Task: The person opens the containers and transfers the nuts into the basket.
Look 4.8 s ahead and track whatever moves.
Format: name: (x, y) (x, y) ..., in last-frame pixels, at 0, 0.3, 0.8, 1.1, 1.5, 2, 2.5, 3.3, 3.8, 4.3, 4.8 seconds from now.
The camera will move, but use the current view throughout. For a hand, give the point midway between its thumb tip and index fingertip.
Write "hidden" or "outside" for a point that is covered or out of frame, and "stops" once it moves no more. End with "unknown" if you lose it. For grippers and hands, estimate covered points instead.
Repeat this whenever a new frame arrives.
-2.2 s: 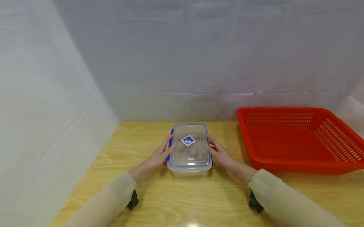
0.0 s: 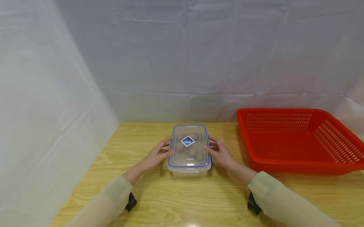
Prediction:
clear plastic lid with blue trim: (189, 146) (189, 146) (189, 146) (189, 146) (189, 146) (189, 144) (190, 141) (189, 133) (189, 126) (187, 128) (185, 139)
left hand: (168, 143) (168, 143) (168, 144) (168, 144) (168, 144) (167, 142) (166, 140) (164, 133) (163, 129) (161, 131) (161, 137)
right hand: (202, 141) (201, 141) (200, 143) (200, 143) (200, 143) (201, 142) (202, 138) (204, 131) (205, 126) (203, 131) (203, 139)

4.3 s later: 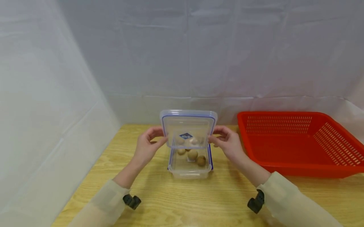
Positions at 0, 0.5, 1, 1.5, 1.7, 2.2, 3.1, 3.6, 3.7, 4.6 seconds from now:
clear plastic lid with blue trim: (188, 131) (186, 141) (186, 150) (186, 153) (188, 153) (186, 154) (185, 151) (177, 151) (175, 150) (152, 148)
left hand: (162, 133) (162, 139) (162, 145) (160, 138) (161, 139) (165, 144) (162, 142) (157, 141) (155, 141) (135, 140)
right hand: (204, 134) (203, 141) (204, 148) (205, 150) (206, 150) (203, 152) (204, 141) (194, 142) (192, 141) (169, 138)

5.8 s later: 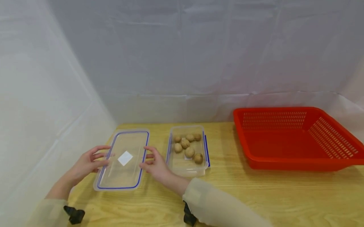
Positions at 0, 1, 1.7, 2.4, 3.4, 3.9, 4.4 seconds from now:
clear plastic lid with blue trim: (125, 159) (123, 173) stops
left hand: (109, 152) (108, 169) (108, 171) (108, 152) (160, 142) (166, 146) (166, 146)
right hand: (139, 154) (139, 170) (137, 169) (139, 156) (184, 140) (190, 150) (192, 154)

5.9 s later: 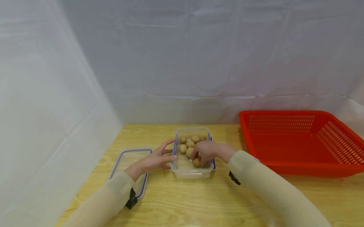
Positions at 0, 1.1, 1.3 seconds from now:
brown walnut: (197, 162) (208, 140) (217, 137)
right hand: (192, 160) (202, 141) (211, 138)

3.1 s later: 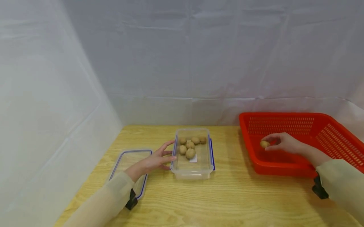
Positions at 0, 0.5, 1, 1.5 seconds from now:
brown walnut: (264, 144) (263, 151) (263, 154) (263, 155)
right hand: (255, 144) (254, 151) (255, 154) (257, 147)

